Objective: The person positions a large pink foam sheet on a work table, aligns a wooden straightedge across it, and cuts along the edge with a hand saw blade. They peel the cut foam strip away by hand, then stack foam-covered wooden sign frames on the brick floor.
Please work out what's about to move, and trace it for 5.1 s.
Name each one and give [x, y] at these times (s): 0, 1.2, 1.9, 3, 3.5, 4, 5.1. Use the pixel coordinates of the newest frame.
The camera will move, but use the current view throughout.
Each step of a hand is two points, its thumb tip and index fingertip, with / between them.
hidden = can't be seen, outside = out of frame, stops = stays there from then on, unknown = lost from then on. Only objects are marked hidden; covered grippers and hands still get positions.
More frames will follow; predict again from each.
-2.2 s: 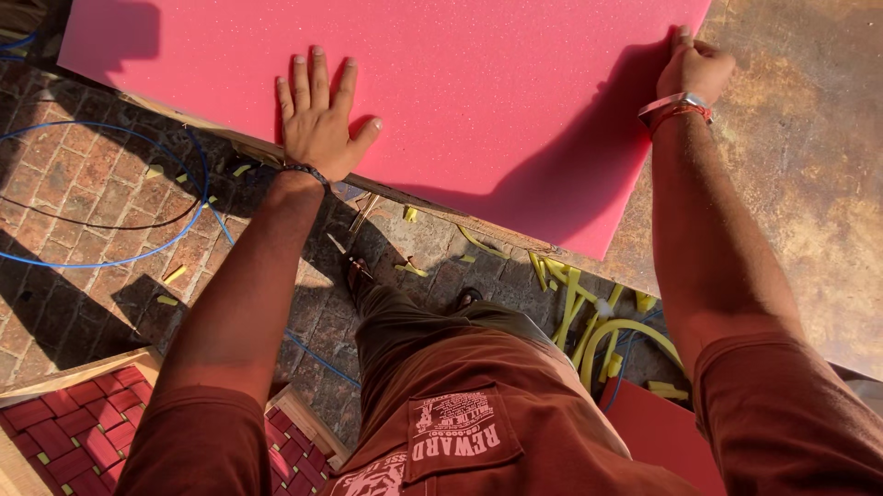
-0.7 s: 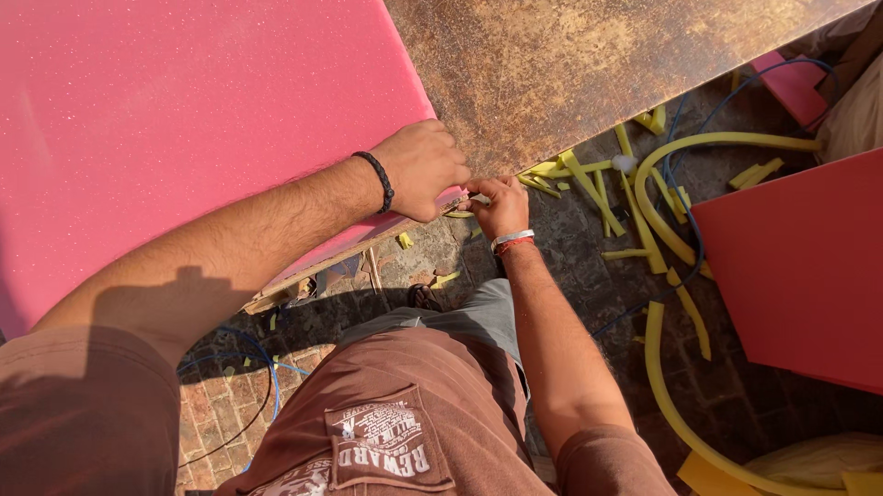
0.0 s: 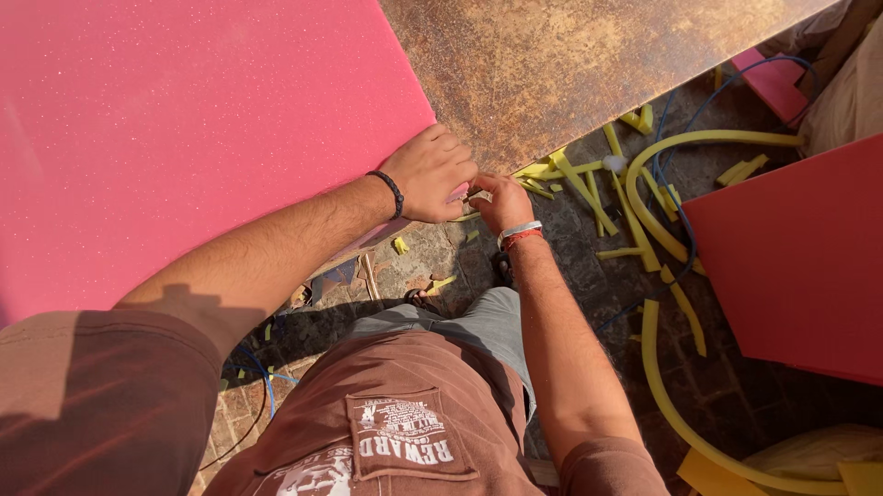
left hand: [455, 206]/[455, 183] [221, 249]/[173, 227] [60, 300]/[21, 314] [123, 237]/[66, 226] [91, 228]/[65, 213] [48, 164]/outside [94, 227]/[36, 206]
right hand: [472, 201]/[475, 171] [201, 210]/[176, 153] [127, 289]/[103, 233] outside outside outside/[0, 51] [73, 255]/[31, 194]

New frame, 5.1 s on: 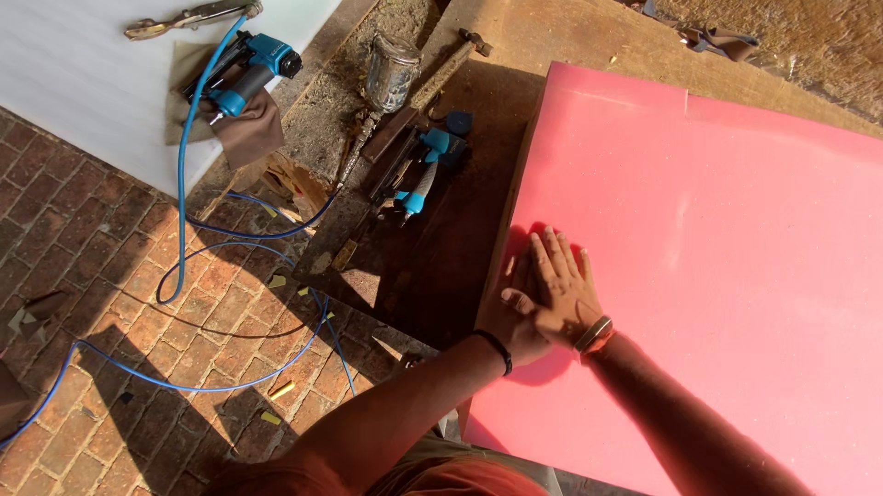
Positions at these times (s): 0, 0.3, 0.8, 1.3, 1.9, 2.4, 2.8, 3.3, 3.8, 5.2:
large pink foam sheet on wooden frame: [717, 282] [717, 282] [717, 282] [717, 282] [686, 279] [662, 256] [656, 266] [659, 265] [641, 278] [641, 278]
left hand: [566, 308]/[551, 250] [556, 328]/[542, 266] [553, 400]/[545, 341] [520, 379]/[516, 326] [585, 440]/[604, 398] [502, 355]/[530, 318] [713, 439]/[717, 376] [850, 416]/[851, 341] [863, 344]/outside [770, 406]/[796, 348]
right hand: [508, 284]/[537, 218] [491, 312]/[532, 252] [490, 359]/[516, 301] [581, 398]/[613, 340] outside outside outside outside/[868, 434] outside [811, 361]/[811, 318]

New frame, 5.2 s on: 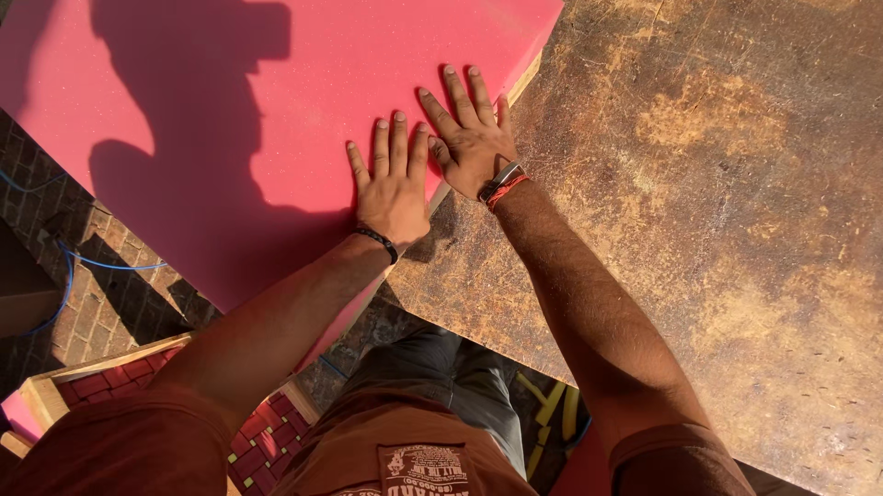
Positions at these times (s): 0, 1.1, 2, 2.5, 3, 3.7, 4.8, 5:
left hand: [421, 203]/[415, 129] [397, 265]/[391, 211] [400, 321]/[398, 275] [416, 265]/[412, 213] [457, 228]/[447, 181] [560, 86]/[554, 27] [472, 183]/[451, 137] [477, 185]/[455, 141]
right hand: [431, 141]/[424, 88] [351, 230]/[351, 176] [300, 313]/[291, 266] [328, 254]/[331, 206] [348, 219]/[348, 144] [468, 55]/outside [377, 198]/[380, 132] [381, 204]/[379, 137]

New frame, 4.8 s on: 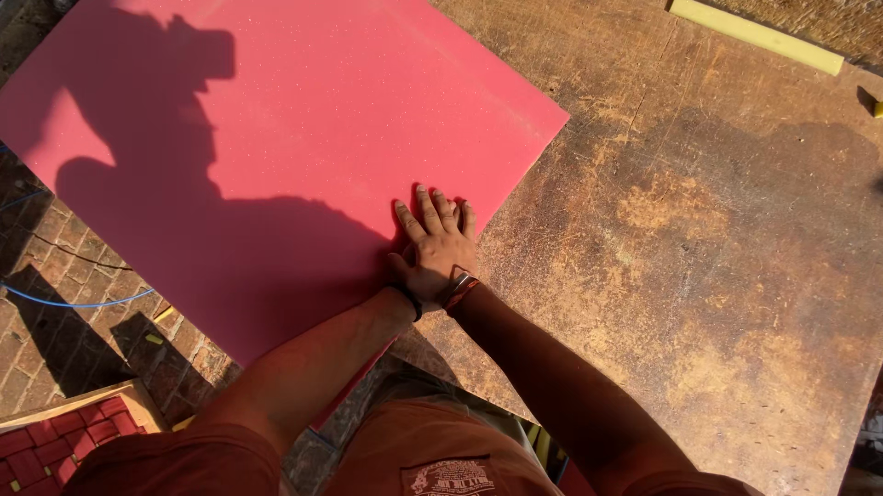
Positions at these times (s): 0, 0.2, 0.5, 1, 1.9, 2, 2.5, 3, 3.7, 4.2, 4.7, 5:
left hand: [476, 249]/[458, 208] [479, 250]/[460, 211] [480, 232]/[458, 193] [388, 296]/[354, 267] [395, 316]/[375, 275] [398, 323]/[378, 282] [386, 327]/[376, 281] [316, 268]/[293, 228] [339, 275]/[301, 239] [320, 255]/[276, 214] [323, 258]/[287, 211] [293, 247]/[270, 195]
right hand: [393, 259]/[400, 202] [398, 264]/[403, 207] [395, 250]/[399, 194] [308, 340]/[280, 292] [311, 318]/[294, 266] [320, 311]/[300, 266] [325, 320]/[302, 275] [254, 297]/[237, 254] [258, 312]/[231, 263] [233, 295]/[207, 240] [221, 274]/[213, 217] [207, 241]/[216, 193]

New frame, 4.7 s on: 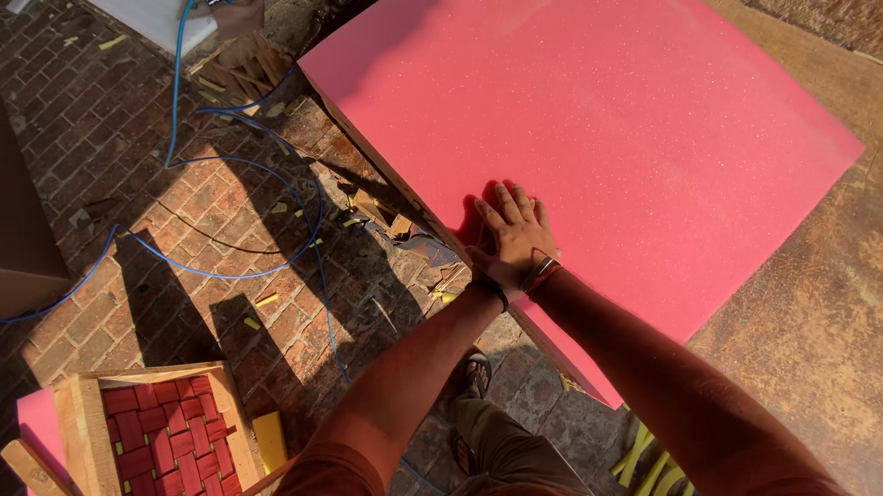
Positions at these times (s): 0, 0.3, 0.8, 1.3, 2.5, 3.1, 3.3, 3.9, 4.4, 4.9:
large pink foam sheet on wooden frame: [586, 145] [586, 145] [586, 145] [586, 145] [586, 145] [586, 145] [586, 145] [586, 145] [599, 157] [671, 277]
left hand: [547, 256]/[531, 203] [521, 240]/[521, 185] [470, 293]/[518, 263] [568, 338]/[607, 317] [471, 241]/[501, 207] [464, 240]/[493, 213] [452, 233]/[486, 207] [412, 228]/[440, 203] [409, 167]/[400, 122] [482, 421]/[521, 376]
right hand: [461, 251]/[469, 195] [448, 218]/[466, 175] [516, 271]/[562, 257] [664, 314]/[723, 327] [519, 233]/[569, 223] [517, 239]/[562, 228] [502, 223]/[556, 218] [446, 207]/[485, 186] [509, 249]/[577, 264] [726, 387]/[770, 392]

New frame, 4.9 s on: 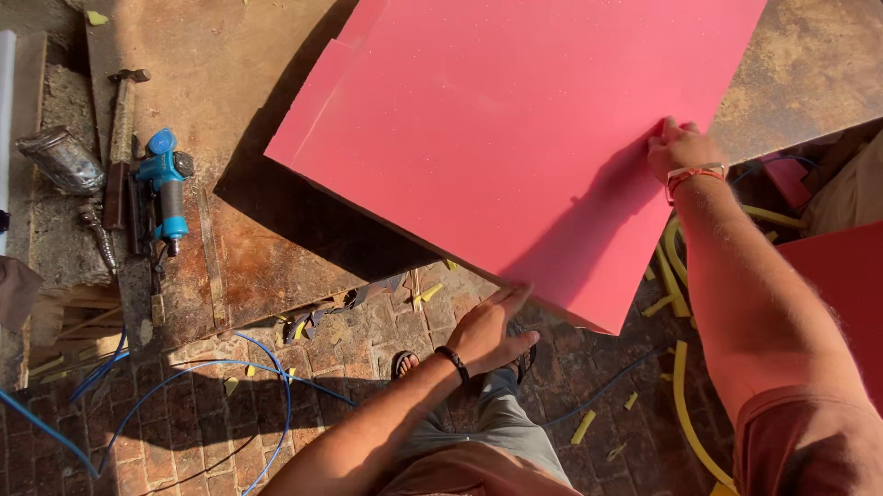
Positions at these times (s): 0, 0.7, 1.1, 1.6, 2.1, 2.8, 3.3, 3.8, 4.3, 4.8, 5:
large pink foam sheet on wooden frame: [531, 117] [614, 40] [614, 40] [614, 40] [614, 40] [614, 40] [614, 40] [614, 40] [616, 5] [595, 50] [550, 64]
left hand: [529, 335]/[519, 280] [581, 245]/[618, 182] [697, 185]/[712, 139] [680, 201]/[701, 159] [588, 164]/[593, 126] [590, 174]/[595, 138] [487, 162]/[500, 125] [479, 153]/[487, 123] [463, 61]/[430, 70] [465, 173]/[438, 185] [581, 226]/[539, 219]
right hand: [628, 148]/[650, 124] [637, 212]/[657, 172] [729, 143]/[783, 120] [740, 150]/[783, 127] [614, 155]/[647, 122] [600, 155]/[626, 119] [497, 157]/[518, 116] [502, 164]/[522, 127] [573, 178]/[611, 141] [649, 210]/[654, 162] [712, 139]/[708, 90]

